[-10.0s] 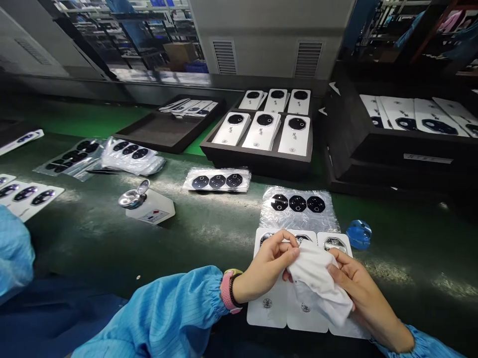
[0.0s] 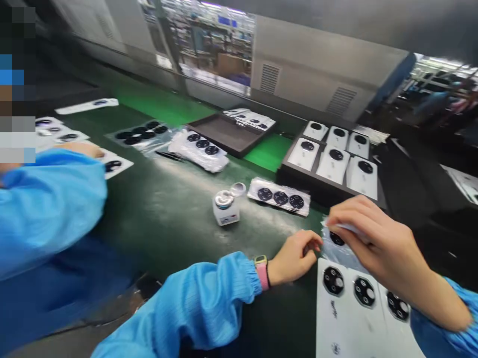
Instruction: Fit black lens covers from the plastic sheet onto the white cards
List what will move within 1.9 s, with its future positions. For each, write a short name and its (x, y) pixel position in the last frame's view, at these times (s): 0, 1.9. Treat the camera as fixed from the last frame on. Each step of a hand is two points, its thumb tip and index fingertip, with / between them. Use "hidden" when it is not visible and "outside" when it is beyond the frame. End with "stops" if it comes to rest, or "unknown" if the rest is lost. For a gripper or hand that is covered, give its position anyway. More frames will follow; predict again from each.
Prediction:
white wiping cloth: (346, 229) (373, 292)
right hand: (331, 219)/(326, 230) (390, 297)/(371, 294)

